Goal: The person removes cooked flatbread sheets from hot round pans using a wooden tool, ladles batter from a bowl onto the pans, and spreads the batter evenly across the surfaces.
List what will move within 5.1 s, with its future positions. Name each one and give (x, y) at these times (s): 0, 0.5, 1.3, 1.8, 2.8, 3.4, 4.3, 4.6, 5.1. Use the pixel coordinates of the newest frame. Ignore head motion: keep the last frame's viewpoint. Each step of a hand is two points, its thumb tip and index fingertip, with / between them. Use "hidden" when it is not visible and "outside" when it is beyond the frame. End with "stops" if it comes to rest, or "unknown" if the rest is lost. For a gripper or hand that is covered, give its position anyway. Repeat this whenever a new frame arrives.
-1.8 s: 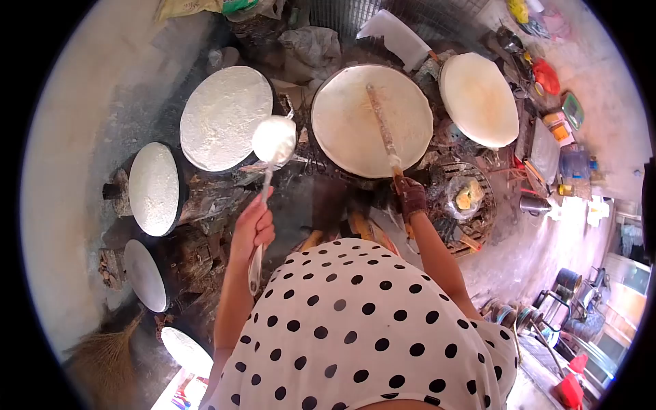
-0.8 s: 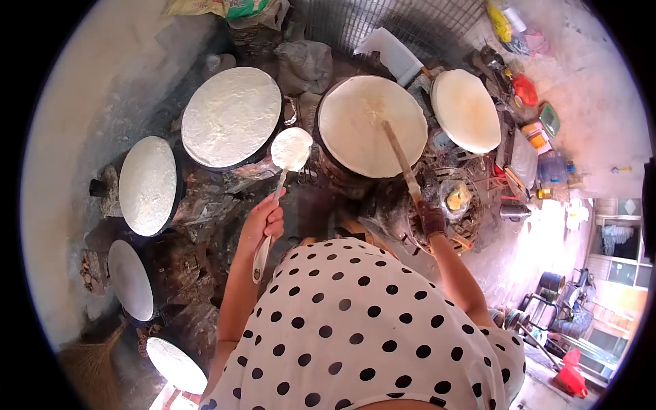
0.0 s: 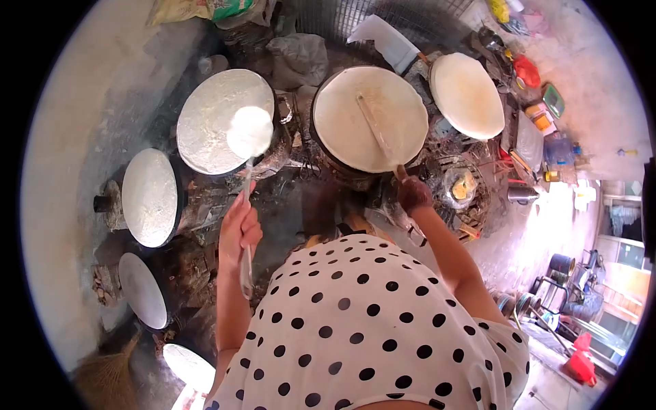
metal ladle: (249, 162) (302, 141) (304, 148) (340, 122) (402, 98) (345, 44) (246, 261) (241, 253) (248, 259)
long wooden spatula: (385, 149) (416, 164) (518, 55) (445, 105) (438, 147) (414, 150) (409, 119) (383, 110) (400, 108)
round flatbread sheet: (370, 119) (370, 119) (472, 74) (467, 96) stops
left hand: (248, 203)/(257, 188) (291, 190)/(301, 176) (297, 176)/(305, 164) (329, 146)/(336, 138) (397, 119)/(397, 113) (342, 93)/(336, 74) (247, 272)/(250, 272) (251, 268)/(255, 269) (261, 276)/(266, 279)
right hand: (399, 174)/(401, 165) (424, 183)/(432, 170) (513, 77)/(515, 75) (469, 122)/(467, 119) (444, 184)/(448, 170) (400, 169)/(408, 163) (405, 139)/(408, 133) (397, 137)/(396, 123) (410, 128)/(409, 122)

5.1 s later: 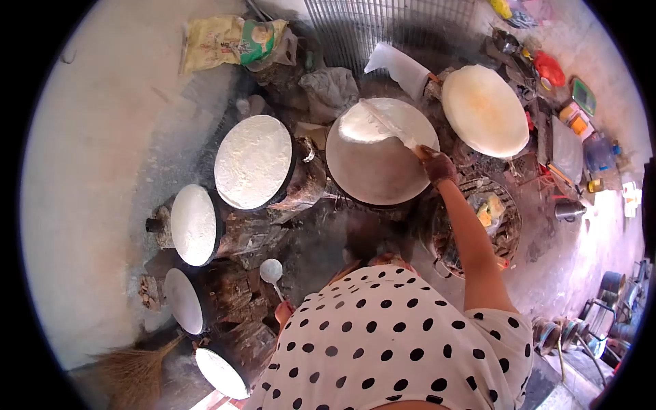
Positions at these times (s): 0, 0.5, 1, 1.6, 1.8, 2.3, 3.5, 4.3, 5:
metal ladle: (275, 283) (278, 290) (285, 288) (290, 294) (286, 285) (272, 287) (284, 257) (298, 250) (320, 254)
long wooden spatula: (405, 138) (386, 152) (392, 162) (392, 175) (427, 186) (388, 204) (425, 178) (414, 180) (414, 177)
left hand: (286, 299)/(290, 302) (290, 305)/(294, 307) (298, 308)/(302, 309) (301, 314)/(306, 314) (297, 308)/(301, 308) (278, 310)/(284, 310) (290, 284)/(295, 285) (301, 280)/(306, 272) (314, 281)/(321, 273)
right hand: (416, 158)/(417, 151) (410, 165)/(410, 156) (419, 167)/(412, 158) (427, 181)/(422, 174) (441, 212)/(438, 199) (386, 231)/(385, 233) (426, 213)/(427, 212) (413, 201)/(415, 188) (420, 196)/(421, 185)

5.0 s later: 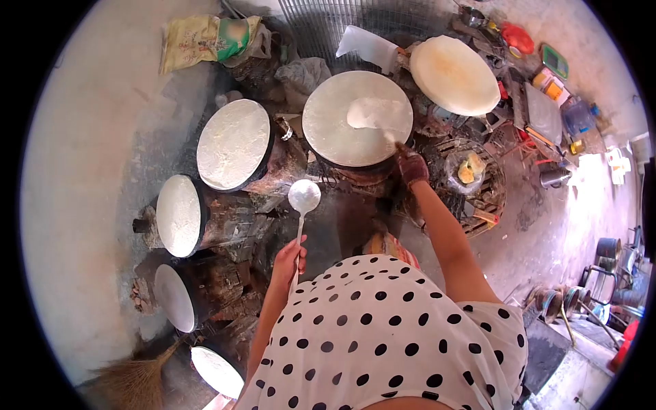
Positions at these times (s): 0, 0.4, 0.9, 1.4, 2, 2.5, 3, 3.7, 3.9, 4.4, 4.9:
metal ladle: (302, 215) (318, 153) (312, 147) (293, 286) (322, 384) (321, 378) outside (250, 396) (209, 361) (149, 292) (153, 289)
long wooden spatula: (390, 136) (397, 157) (381, 150) (372, 120) (295, 373) (307, 373) outside (253, 364) (219, 325) (160, 249) (165, 274)
left hand: (298, 243)/(304, 237) (320, 169)/(324, 178) (314, 170)/(322, 164) (304, 304)/(306, 294) (332, 382)/(331, 379) (327, 376)/(327, 373) outside (262, 403)/(259, 396) (221, 366)/(218, 359) (154, 298)/(156, 293) (160, 293)/(163, 292)
right hand: (397, 153)/(397, 144) (409, 181)/(407, 169) (387, 168)/(384, 157) (377, 148)/(375, 135) (295, 363)/(291, 362) (312, 367)/(308, 367) outside (264, 350)/(251, 356) (233, 315)/(220, 316) (176, 245)/(170, 241) (174, 277)/(175, 269)

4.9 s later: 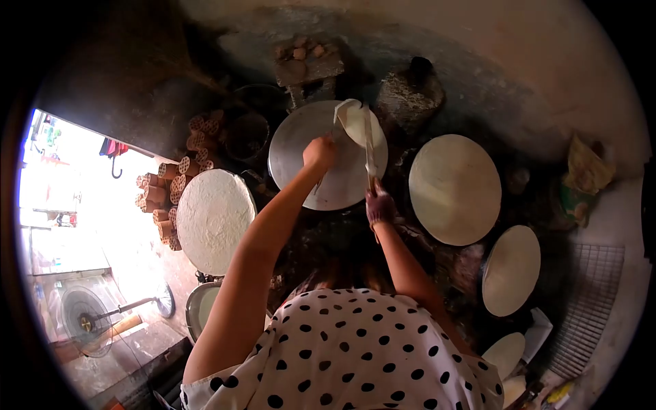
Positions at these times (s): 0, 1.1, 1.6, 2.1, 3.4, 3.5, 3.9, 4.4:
metal ladle: (335, 121) (247, 197) (259, 216) (264, 230) (261, 246) (264, 253) (274, 279) (270, 284)
long wooden spatula: (370, 159) (370, 148) (366, 140) (354, 142) (335, 170) (345, 156) (347, 151) (348, 172)
left hand: (332, 140)/(331, 141) (251, 231)/(256, 217) (267, 252)/(269, 237) (274, 262)/(275, 247) (272, 274)/(273, 261) (276, 280)/(277, 267) (287, 305)/(287, 293) (280, 309)/(281, 296)
right hand: (371, 187)/(379, 180) (378, 172)/(380, 160) (373, 159)/(375, 154) (362, 159)/(363, 151) (368, 167)/(359, 158) (369, 162)/(360, 154) (371, 157)/(362, 150) (361, 201)/(359, 207)

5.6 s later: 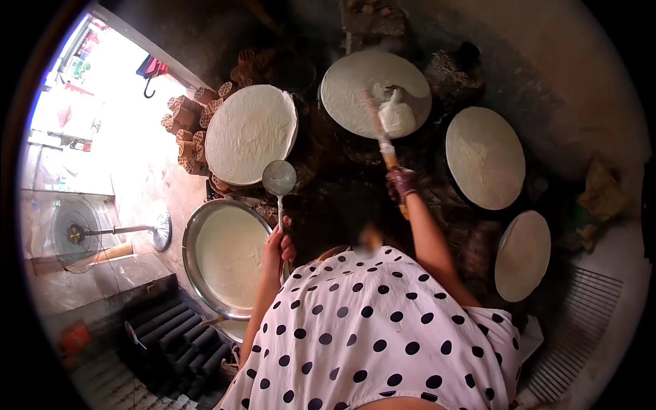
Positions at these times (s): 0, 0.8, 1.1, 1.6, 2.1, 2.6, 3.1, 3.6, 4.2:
metal ladle: (280, 200) (320, 161) (326, 164) (358, 134) (372, 102) (318, 156) (234, 247) (203, 247) (208, 233)
long wooden spatula: (385, 146) (414, 97) (400, 114) (410, 115) (394, 113) (386, 151) (340, 107) (211, 189) (366, 20)
round flatbread sheet: (251, 134) (251, 134) (251, 134) (251, 134) (251, 134) (251, 134) (251, 134) (247, 136) (311, 67)
left hand: (279, 230)/(285, 218) (314, 195)/(321, 182) (318, 197)/(327, 185) (349, 153)/(356, 151) (367, 115)/(373, 111) (308, 177)/(319, 172) (244, 279)/(248, 264) (218, 272)/(219, 262) (221, 272)/(222, 257)
right hand: (391, 168)/(392, 174) (431, 122)/(430, 121) (415, 132)/(414, 127) (422, 137)/(422, 130) (409, 140)/(404, 137) (411, 169)/(412, 165) (349, 132)/(356, 121) (227, 186)/(225, 168) (346, 58)/(357, 65)

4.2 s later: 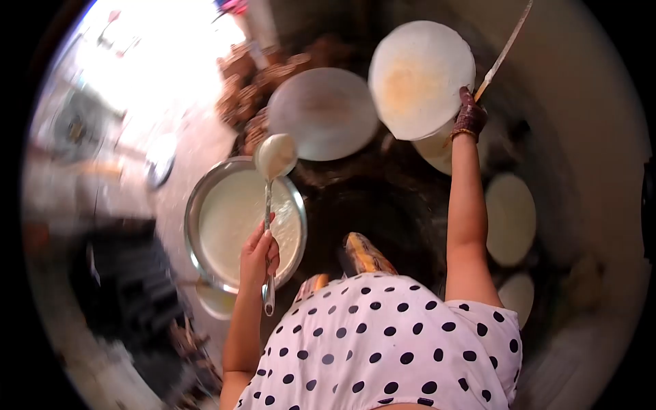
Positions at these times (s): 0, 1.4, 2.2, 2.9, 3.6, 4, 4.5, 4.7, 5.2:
metal ladle: (269, 186) (461, 352) (265, 268) (256, 217) (175, 227) (241, 160) (342, 81) (344, 78) (292, 67)
long wooden spatula: (492, 72) hidden (327, 267) (283, 225) (222, 176) (306, 153) (390, 101) (392, 103) (360, 97)
round flatbread sheet: (421, 80) outside hidden hidden hidden hidden hidden hidden hidden
left hand: (268, 235)/(272, 218) (446, 358)/(448, 354) (269, 281)/(272, 275) (259, 224)/(259, 222) (181, 250)/(184, 235) (235, 175)/(242, 164) (339, 90)/(343, 91) (345, 93)/(349, 95) (296, 91)/(291, 85)
right hand: (465, 92)/(464, 100) outside (352, 283)/(346, 267) (303, 236)/(299, 225) (267, 172)/(249, 165) (345, 163)/(332, 148) (419, 129)/(417, 113) (413, 132)/(412, 118) (370, 122)/(374, 116)

